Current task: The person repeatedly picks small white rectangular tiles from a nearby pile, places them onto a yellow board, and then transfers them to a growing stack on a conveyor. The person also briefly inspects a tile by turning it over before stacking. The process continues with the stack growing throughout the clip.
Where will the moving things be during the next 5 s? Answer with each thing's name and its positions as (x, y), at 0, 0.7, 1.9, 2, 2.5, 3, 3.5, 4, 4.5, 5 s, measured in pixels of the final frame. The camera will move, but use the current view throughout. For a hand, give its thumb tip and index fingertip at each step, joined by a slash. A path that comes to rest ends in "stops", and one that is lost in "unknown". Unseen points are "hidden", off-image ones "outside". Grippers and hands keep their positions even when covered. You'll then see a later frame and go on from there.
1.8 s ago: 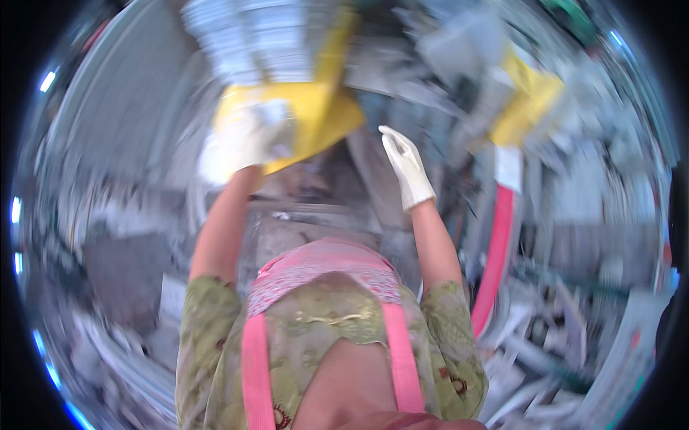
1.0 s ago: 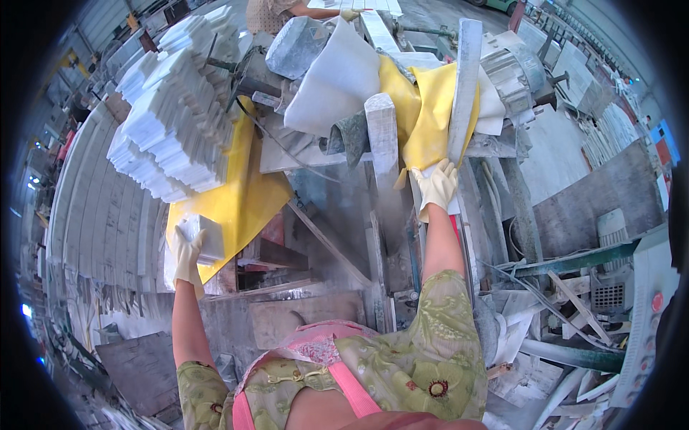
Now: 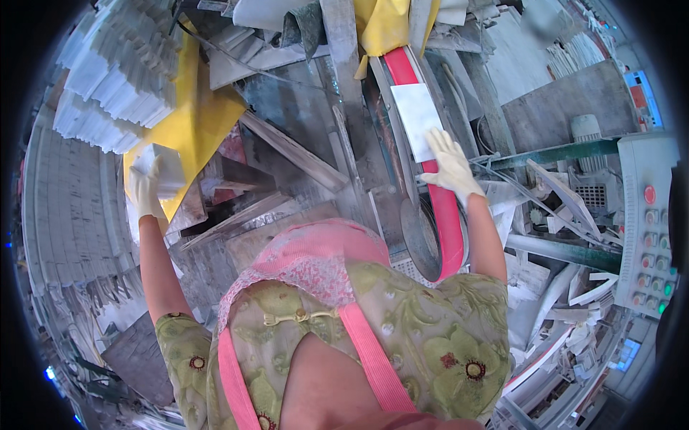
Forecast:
thick stack of white tiles: (158, 170) (160, 169) (164, 163) (165, 162) (166, 166) (164, 165) (165, 165) (165, 165) (150, 175) (133, 191)
pair of white square tiles: (419, 121) (416, 110) (153, 154) (148, 158) (157, 168) hidden hidden hidden hidden hidden
left hand: (158, 156)/(138, 161) (159, 158)/(138, 164) (176, 149)/(156, 159) (177, 151)/(156, 159) (172, 156)/(148, 162) (163, 158)/(147, 161) (177, 163)/(148, 163) (177, 166)/(148, 165) (141, 178)/(154, 168) (116, 200)/(128, 184)
right hand: (425, 170)/(430, 130) (412, 131)/(420, 99) (172, 145)/(186, 140) (166, 153)/(181, 146) (188, 189)/(187, 146) (185, 186)/(188, 146) (192, 201)/(186, 164) (188, 196)/(188, 167) (167, 161)/(175, 160) (137, 185)/(148, 167)

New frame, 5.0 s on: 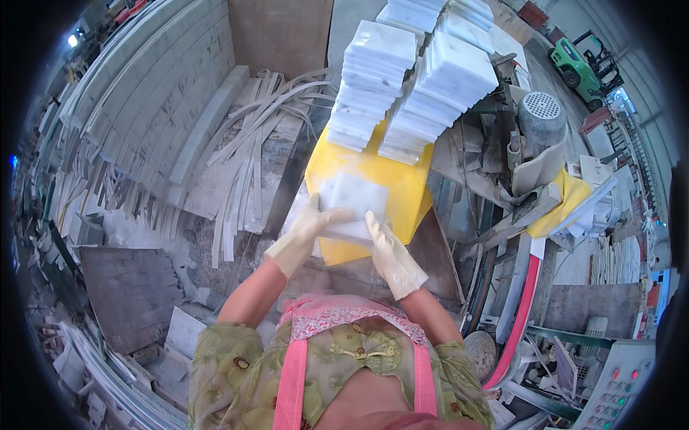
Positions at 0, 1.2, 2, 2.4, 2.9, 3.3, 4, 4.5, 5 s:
thick stack of white tiles: (355, 207) (402, 10) (400, 11) (400, 12) (399, 20) (399, 20) (399, 20) (399, 20) hidden
small stack of white tiles: hidden hidden hidden hidden outside outside outside (293, 73) (364, 168)
left hand: (352, 208)/(344, 190) outside/(385, 10) (358, 1)/(364, 21) (371, 2)/(380, 15) outside outside/(372, 5) outside (260, 83)/(278, 80) (352, 179)/(353, 176)
right hand: (369, 209)/(371, 195) outside/(426, 7) (431, 6)/(427, 9) (431, 0)/(433, 5) outside (439, 10)/outside (430, 38)/(431, 18) (426, 70)/(413, 61) (383, 170)/(373, 166)

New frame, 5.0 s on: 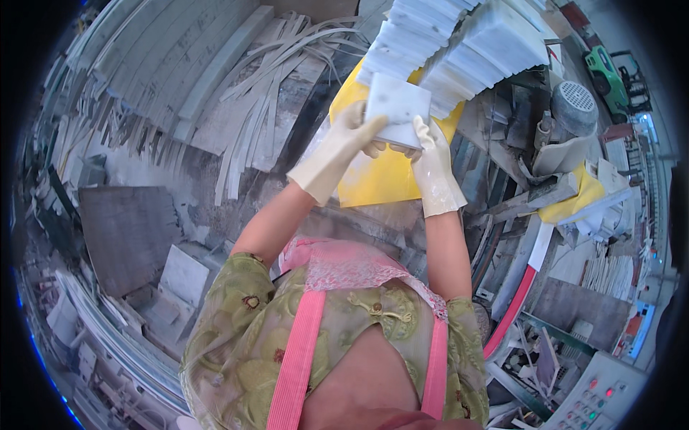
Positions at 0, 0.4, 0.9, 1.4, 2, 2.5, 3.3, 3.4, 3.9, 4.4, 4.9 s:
small stack of white tiles: (397, 111) (406, 138) (398, 143) (396, 142) (381, 139) (381, 147) (402, 155) (397, 146) (379, 131) (373, 129) (385, 137)
white square tiles: (539, 248) (539, 248) (539, 248) (539, 248) (539, 248) (539, 248) (539, 248) (539, 248) (539, 248) (536, 263) (537, 257)
left hand: (385, 118)/(384, 117) (381, 104)/(390, 136) (388, 120)/(379, 138) (388, 158)/(388, 135) (367, 132)/(380, 135) (370, 144)/(380, 149) (397, 157)/(390, 158) (396, 150)/(386, 150) (384, 137)/(370, 129) (381, 126)/(364, 113) (391, 136)/(379, 129)
right hand: (417, 116)/(406, 110) (428, 143)/(410, 141) (419, 149)/(407, 144) (415, 149)/(402, 146) (384, 144)/(404, 125) (383, 150)/(402, 133) (441, 186)/(447, 175) (463, 200)/(467, 188) (514, 302)/(525, 292) (518, 276)/(531, 262) (518, 263)/(534, 249)

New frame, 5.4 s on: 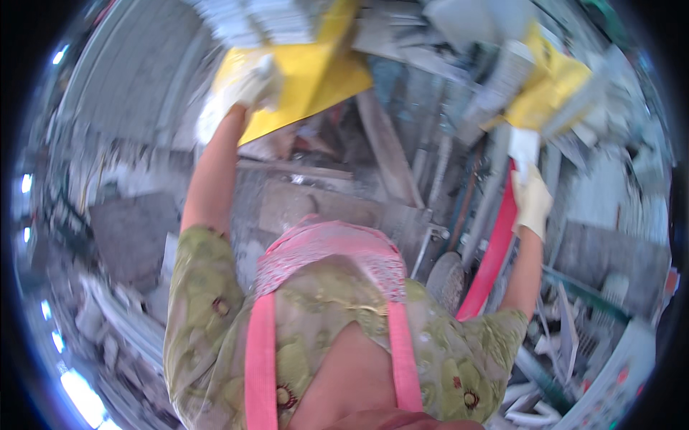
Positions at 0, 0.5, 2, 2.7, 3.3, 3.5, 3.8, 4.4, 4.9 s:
white square tiles: (525, 167) (309, 77) hidden hidden hidden hidden hidden hidden hidden
white square tile: hidden (509, 146) (516, 164) (511, 199) (293, 76) (273, 83) hidden hidden hidden
white square tile: hidden hidden (525, 141) (525, 141) (525, 141) (525, 141) (525, 141) (519, 143) (512, 186)
left hand: (272, 71)/(269, 69) (284, 67)/(280, 82) (265, 78)/(270, 72) (275, 74)/(275, 63) (283, 60)/(278, 66) (289, 68)/(276, 67) (281, 74)/(268, 68) (267, 76)/(246, 68) (271, 66)/(258, 61)
right hand: (516, 173)/(528, 168) (315, 70)/(315, 74) (505, 164)/(525, 160) (502, 209)/(515, 193) (305, 82)/(307, 86) (264, 94)/(284, 73) (434, 104)/(441, 99) (503, 138)/(529, 144) (492, 210)/(514, 195)

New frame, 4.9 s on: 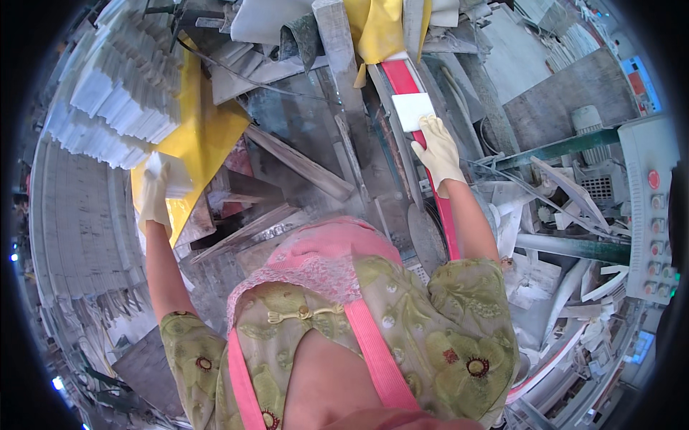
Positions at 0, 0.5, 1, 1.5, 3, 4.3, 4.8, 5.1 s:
small stack of white tiles: (169, 174) (171, 175) (169, 172) (167, 173) (171, 173) (135, 222) (151, 174) (160, 156)
white square tile: (413, 112) (416, 113) (204, 149) (174, 158) hidden hidden hidden hidden
left hand: (164, 164)/(154, 166) (168, 167)/(155, 169) (173, 154)/(168, 167) (170, 156)/(166, 166) (178, 162)/(172, 171) (141, 223)/(154, 200) (151, 167)/(165, 162) (161, 150)/(173, 149)
right hand: (415, 144)/(424, 117) (414, 120)/(417, 110) (215, 132)/(215, 133) (178, 162)/(179, 141) (231, 169)/(230, 153) (141, 215)/(133, 187) (253, 155)/(254, 147) (364, 195)/(363, 190)

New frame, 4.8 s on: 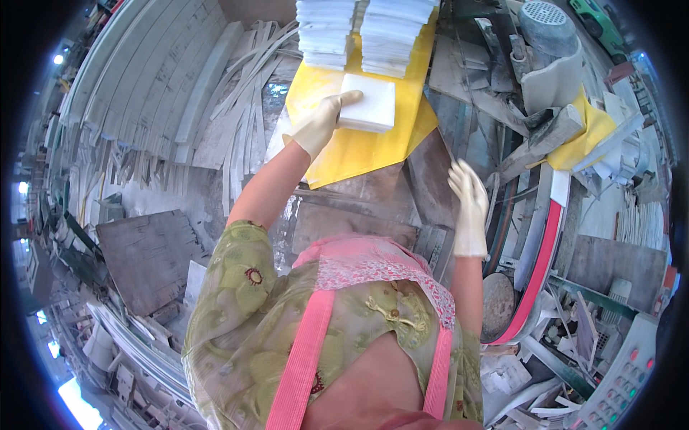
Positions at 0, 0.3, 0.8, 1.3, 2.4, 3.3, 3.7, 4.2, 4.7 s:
small stack of white tiles: (367, 103) (383, 94) (379, 95) stops
white square tile: (560, 188) (560, 188) (560, 188) (560, 188) (560, 188) (560, 188) (542, 173) (499, 142) (215, 267)
left hand: (362, 93)/(365, 97) (379, 86)/(378, 92) (372, 89)/(369, 99) (374, 95)/(358, 89) (354, 132)/(354, 136) (445, 196)/(441, 201) (462, 199)/(458, 197) (410, 178)/(411, 178) (224, 248)/(229, 231)
right hand: (468, 175)/(461, 163) (491, 252)/(487, 245) (412, 116)/(419, 103) (384, 106)/(400, 85) (527, 238)/(522, 230) (542, 197)/(551, 180) (555, 209)/(561, 203) (467, 136)/(462, 127) (241, 246)/(232, 244)

